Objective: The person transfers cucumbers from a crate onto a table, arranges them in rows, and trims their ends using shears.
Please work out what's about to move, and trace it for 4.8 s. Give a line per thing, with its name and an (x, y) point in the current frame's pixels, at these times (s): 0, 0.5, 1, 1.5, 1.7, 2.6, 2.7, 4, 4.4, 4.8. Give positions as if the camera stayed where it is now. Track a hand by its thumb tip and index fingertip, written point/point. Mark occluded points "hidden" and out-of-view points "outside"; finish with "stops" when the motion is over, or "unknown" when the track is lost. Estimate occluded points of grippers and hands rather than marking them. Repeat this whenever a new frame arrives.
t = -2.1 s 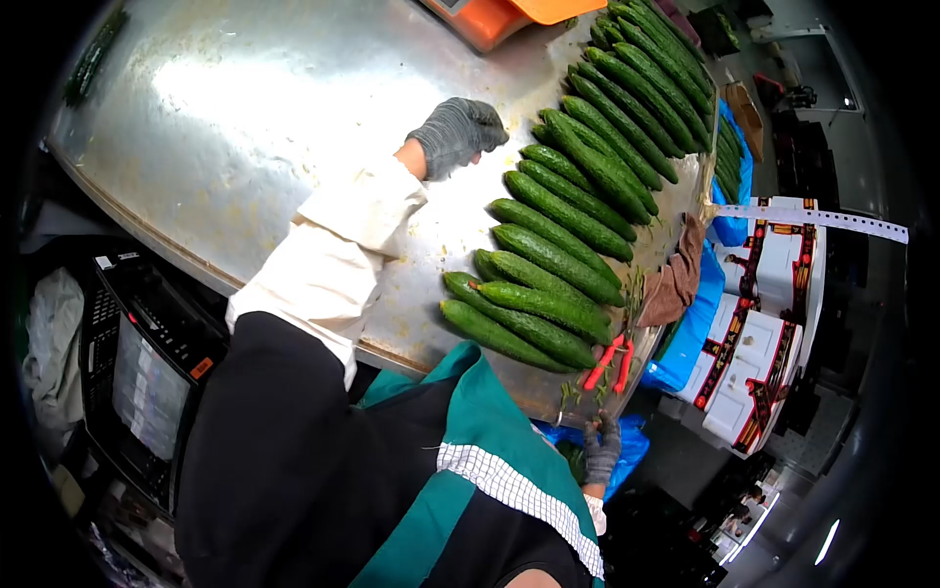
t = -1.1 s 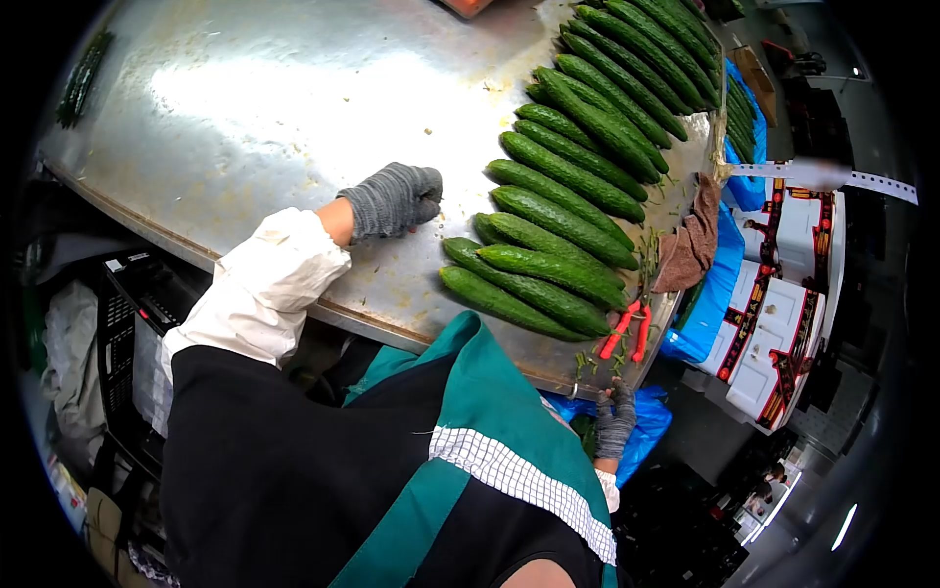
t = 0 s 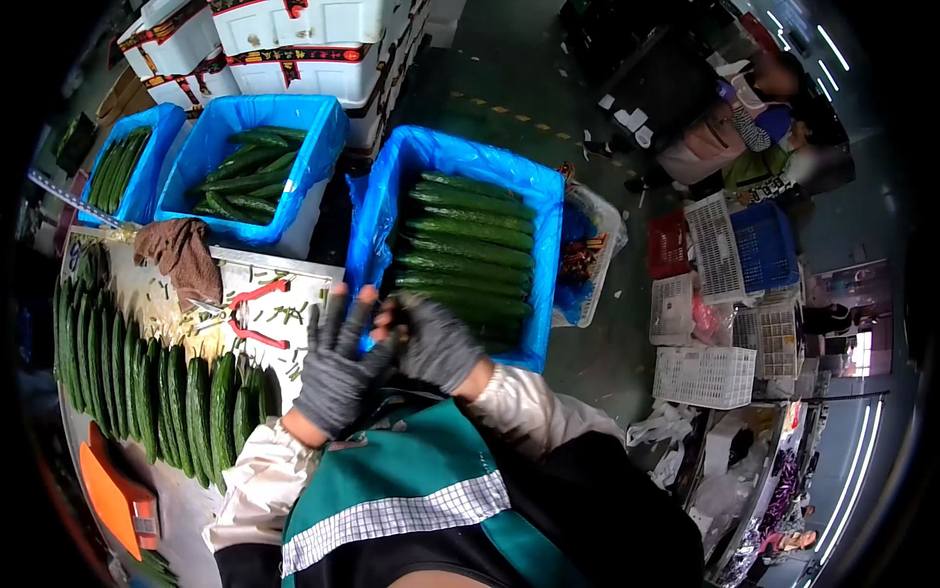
bunch of green cucumbers: hidden hidden hidden (458, 312) (465, 307) (508, 282) (507, 264) (153, 351) (150, 352) (146, 368)
left hand: (384, 362)/(398, 331) (378, 304)/(363, 304) (393, 337)/(389, 327) (400, 335)/(400, 318) (407, 304)/(413, 307) (493, 327)/(469, 263) (487, 333)/(457, 252) (140, 398)/(129, 376) (136, 400)/(121, 375) (127, 412)/(107, 393)
right hand: (407, 289)/(391, 306) (634, 242)/(645, 233) (403, 301)/(392, 253) (397, 273)/(401, 234) (397, 264)/(407, 241) (471, 218)/(481, 213) (484, 198)/(499, 197) (143, 331)/(168, 334) (157, 341)/(161, 348) (157, 336)/(163, 341)

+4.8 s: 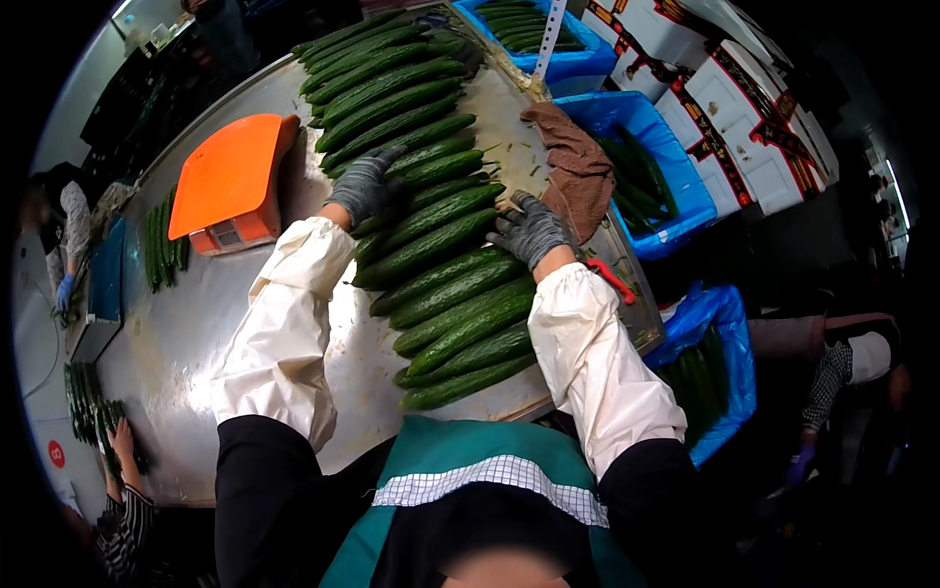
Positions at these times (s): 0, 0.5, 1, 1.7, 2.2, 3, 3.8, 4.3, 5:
bunch of green cucumbers: (432, 175) (416, 185) (416, 185) (416, 185) (416, 185) (416, 185) (416, 185) hidden hidden
left hand: (401, 181)/(402, 143) (343, 231)/(335, 238) (353, 230)/(342, 231) (322, 263)/(329, 267) (342, 272)/(352, 289) (360, 226)/(350, 212) (357, 291)/(355, 284) (341, 272)/(345, 273) (673, 395)/(688, 386)
right hand: (521, 194)/(509, 198) (497, 192)/(501, 184) (494, 196)/(501, 188) (582, 219)/(571, 208) (699, 322)/(683, 311) (717, 409)/(708, 401) (710, 385)/(702, 379) (698, 407)/(695, 397) (693, 402)/(680, 387)

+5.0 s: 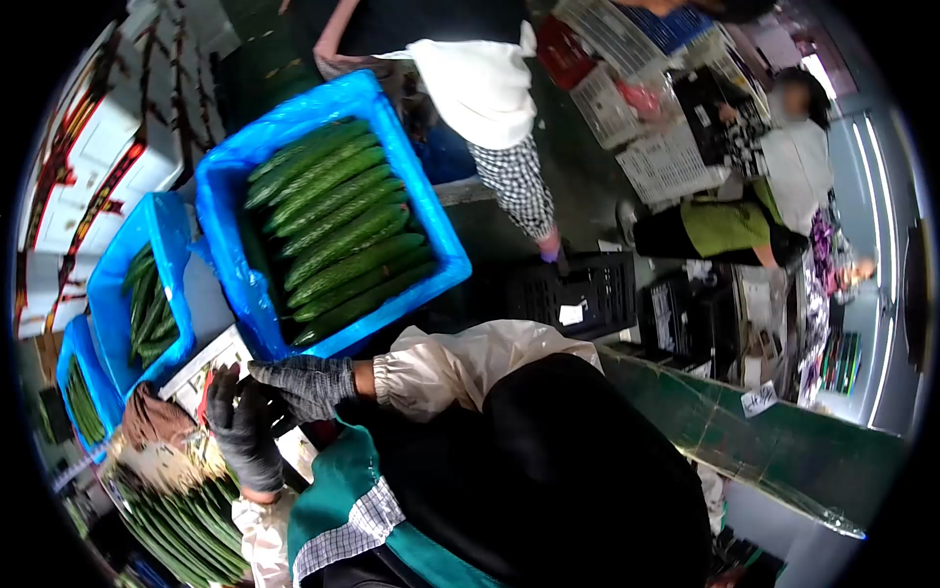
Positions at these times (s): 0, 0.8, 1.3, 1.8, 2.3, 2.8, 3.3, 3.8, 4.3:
bunch of green cucumbers: (350, 262) (350, 262) (350, 262) (350, 262) (350, 262) (339, 278) (331, 291) (345, 283) (321, 256)
left hand: (251, 402)/(237, 379) (352, 333)/(352, 282) (302, 343)/(289, 353) (300, 345)/(296, 339) (310, 353)/(302, 357) (292, 360)/(296, 354) (276, 354)/(277, 344) (269, 368)/(271, 357) (272, 357)/(276, 346)
right hand: (254, 363)/(241, 393) (366, 280)/(348, 289) (567, 168)/(562, 180) (506, 114)/(501, 122) (313, 297)/(289, 261) (294, 326)/(293, 295) (301, 326)/(299, 313) (310, 314)/(286, 310) (272, 254)/(269, 240)

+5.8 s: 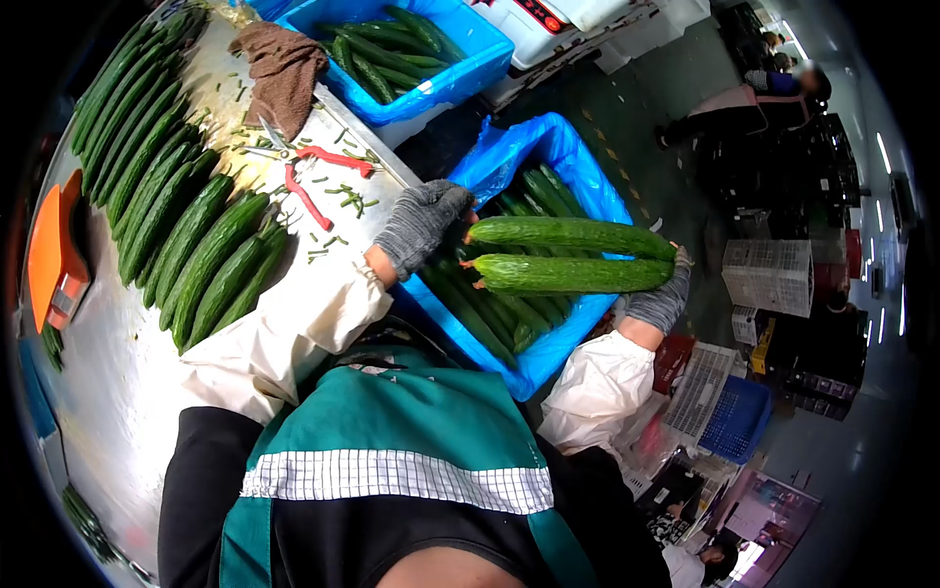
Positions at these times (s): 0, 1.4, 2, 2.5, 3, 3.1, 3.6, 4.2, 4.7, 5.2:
bunch of green cucumbers: (570, 254) (350, 143) (130, 219) (105, 187) (124, 171) (129, 167) (104, 165) hidden hidden hidden
left hand: (467, 191)/(475, 205) (171, 246)/(185, 242) (111, 287)/(120, 285) (76, 239)/(79, 234) (102, 187)/(102, 188) (100, 186)/(101, 186) (83, 194)/(83, 193) (469, 278)/(501, 214) (460, 236)/(459, 227) (426, 254)/(435, 238)
right hand: (681, 249)/(669, 240) (472, 83)/(443, 86) (249, 74)/(245, 83) (171, 64)/(172, 79) (155, 88)/(177, 86) (169, 103)/(192, 86) (188, 140)/(203, 127) (517, 253)/(496, 253) (668, 350)/(673, 346) (425, 268)/(436, 252)

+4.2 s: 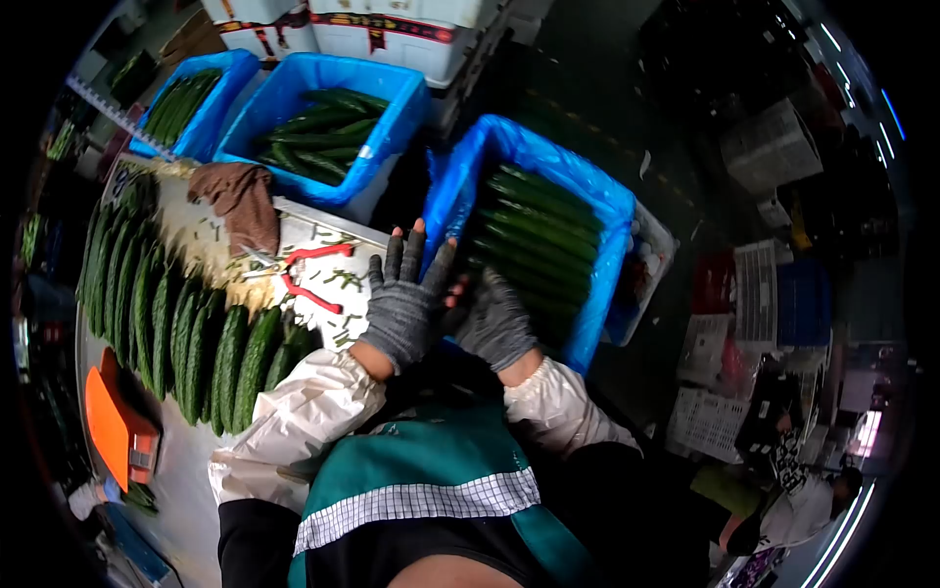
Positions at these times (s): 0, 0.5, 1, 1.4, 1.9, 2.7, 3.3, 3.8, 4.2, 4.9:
bunch of green cucumbers: hidden (510, 322) (505, 306) (502, 296) (464, 292) (522, 255) (477, 257) (451, 233) (215, 353) (206, 372)
left hand: (453, 308)/(450, 244) (439, 273)/(436, 265) (415, 302)/(418, 284) (413, 315)/(414, 304) (408, 312)/(411, 301) (386, 286)/(394, 277) (337, 291)/(352, 304) (312, 341)/(314, 319) (168, 437)/(177, 427) (202, 435)/(202, 434)
right hand: (489, 266)/(468, 276) (692, 281)/(696, 273) (430, 309)/(436, 291) (431, 310)/(439, 287) (455, 300)/(451, 283) (624, 185)/(608, 169) (569, 174)/(549, 167) (538, 175)/(522, 175) (288, 208)/(282, 216) (213, 272)/(215, 276)

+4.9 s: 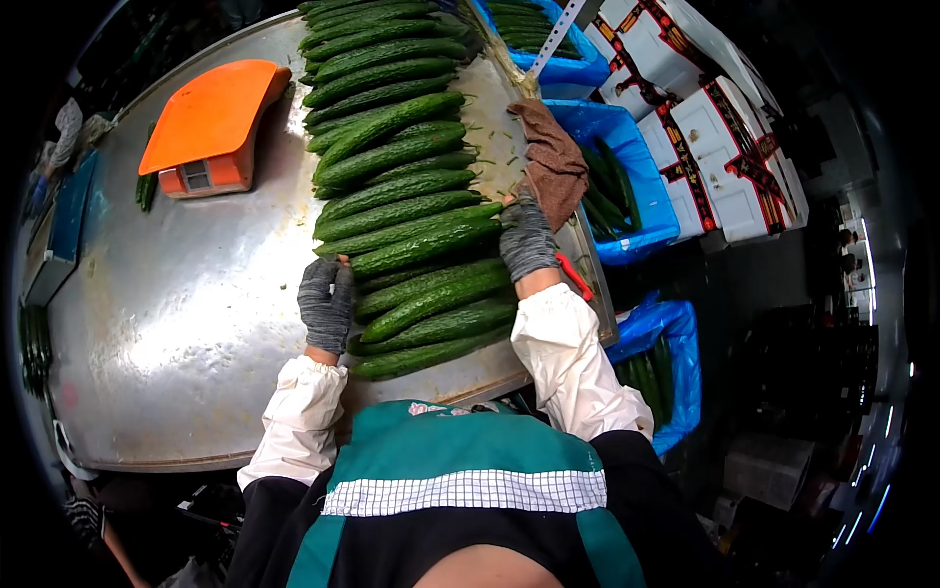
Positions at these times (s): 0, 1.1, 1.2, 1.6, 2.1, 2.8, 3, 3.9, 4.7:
bunch of green cucumbers: hidden (650, 426) (650, 426) (647, 417) (643, 406) (670, 408) (693, 431) (675, 415) (672, 420)
left hand: (344, 267)/(344, 266) (618, 413)/(632, 396) (607, 412)/(605, 404) (584, 410)/(589, 397) (581, 400)/(588, 386) (572, 405)/(580, 387) (568, 405)/(577, 387) (637, 370)/(629, 374) (604, 376)/(598, 385)
right hand: (523, 195)/(513, 195) (706, 499)/(705, 496) (705, 504)/(706, 495) (625, 397)/(647, 382) (592, 375)/(609, 359) (640, 400)/(658, 380) (701, 427)/(711, 421) (731, 427)/(734, 414) (747, 426)/(749, 412)

